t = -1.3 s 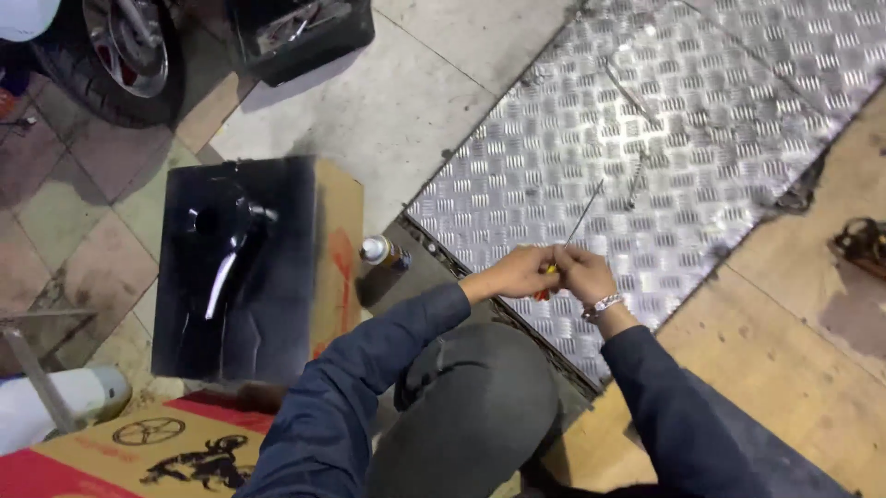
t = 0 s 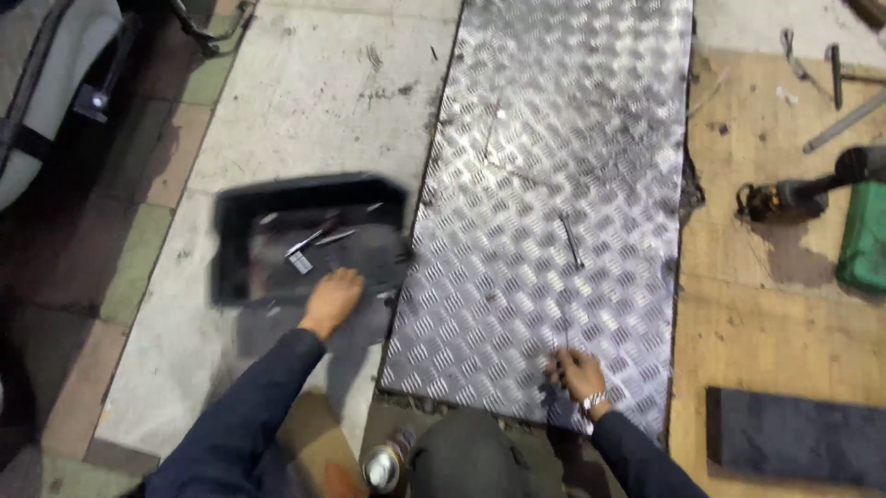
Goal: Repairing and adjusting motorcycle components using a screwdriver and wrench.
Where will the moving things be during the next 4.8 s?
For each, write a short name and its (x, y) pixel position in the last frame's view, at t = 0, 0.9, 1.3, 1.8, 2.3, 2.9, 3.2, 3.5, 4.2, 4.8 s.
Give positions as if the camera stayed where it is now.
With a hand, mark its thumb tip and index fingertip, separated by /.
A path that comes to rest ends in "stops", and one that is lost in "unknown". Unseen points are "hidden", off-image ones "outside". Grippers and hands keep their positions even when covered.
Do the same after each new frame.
yellow-handled screwdriver: (566, 339) (629, 311) (557, 270) (562, 245) stops
black plastic tub: (312, 242) (543, 230) stops
black-handled screwdriver: (336, 237) (336, 237) (507, 273) (555, 365) (600, 378) (608, 378) (622, 382) (633, 385) (650, 406) (642, 409)
left hand: (354, 289)/(355, 282) (529, 286)/(543, 258) (526, 291)/(519, 279) (577, 377)/(588, 362) (612, 387)/(610, 373) (614, 386)/(619, 372) (630, 391)/(635, 377) (644, 387)/(644, 381) (649, 408)/(663, 396) (655, 409)/(648, 408)
right hand: (563, 350)/(553, 357) (625, 331)/(632, 305) (571, 316)/(570, 279) (641, 347)/(628, 333) (652, 382)/(648, 373) (660, 384)/(655, 374) (720, 396)/(759, 386) (715, 394)/(757, 374) (710, 384)/(769, 365) (694, 389)/(758, 368)

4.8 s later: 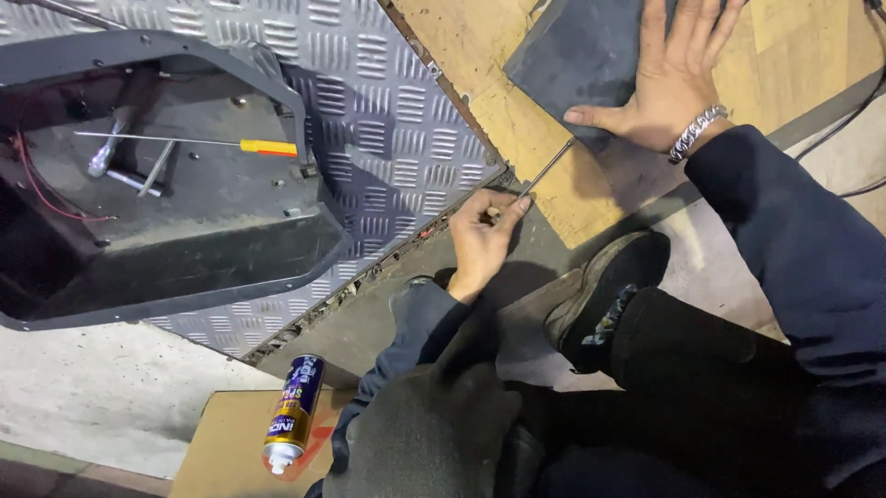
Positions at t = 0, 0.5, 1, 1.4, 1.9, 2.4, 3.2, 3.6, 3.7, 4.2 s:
black-handled screwdriver: (529, 187) (534, 186) (532, 186) (531, 184) (539, 188) (546, 191) (499, 227) stops
left hand: (523, 203)/(516, 205) (532, 201)/(518, 202) (532, 199)/(520, 199) (525, 194)/(526, 197) (545, 195)/(537, 196) (559, 201)/(549, 184) (560, 157)/(555, 151) stops
right hand: (567, 114)/outside (565, 115)/outside (561, 116)/outside (563, 116)/outside (571, 115)/outside (570, 116)/outside (588, 135)/outside (585, 131)/outside stops

